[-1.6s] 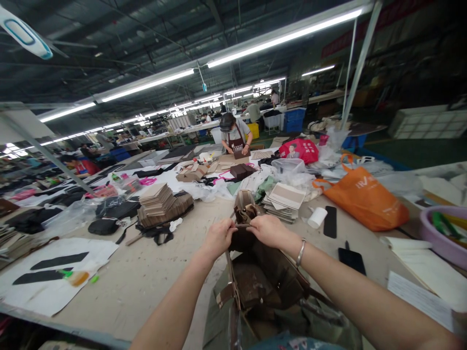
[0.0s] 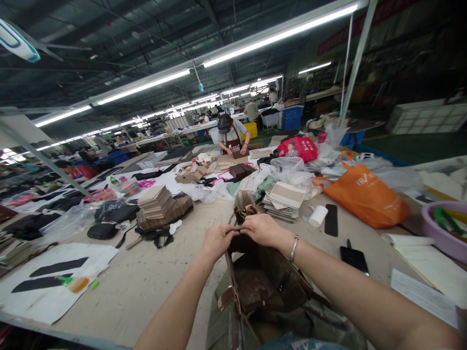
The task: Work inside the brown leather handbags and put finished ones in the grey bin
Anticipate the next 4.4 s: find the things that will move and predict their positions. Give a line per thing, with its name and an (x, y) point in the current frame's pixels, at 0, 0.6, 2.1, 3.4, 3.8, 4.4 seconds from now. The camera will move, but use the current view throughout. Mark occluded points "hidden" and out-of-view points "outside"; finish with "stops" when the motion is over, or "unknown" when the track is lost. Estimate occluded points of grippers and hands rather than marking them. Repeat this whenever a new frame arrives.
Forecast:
dark brown leather handbag: (259, 277) (258, 277) (252, 274) hidden (240, 245) (243, 259)

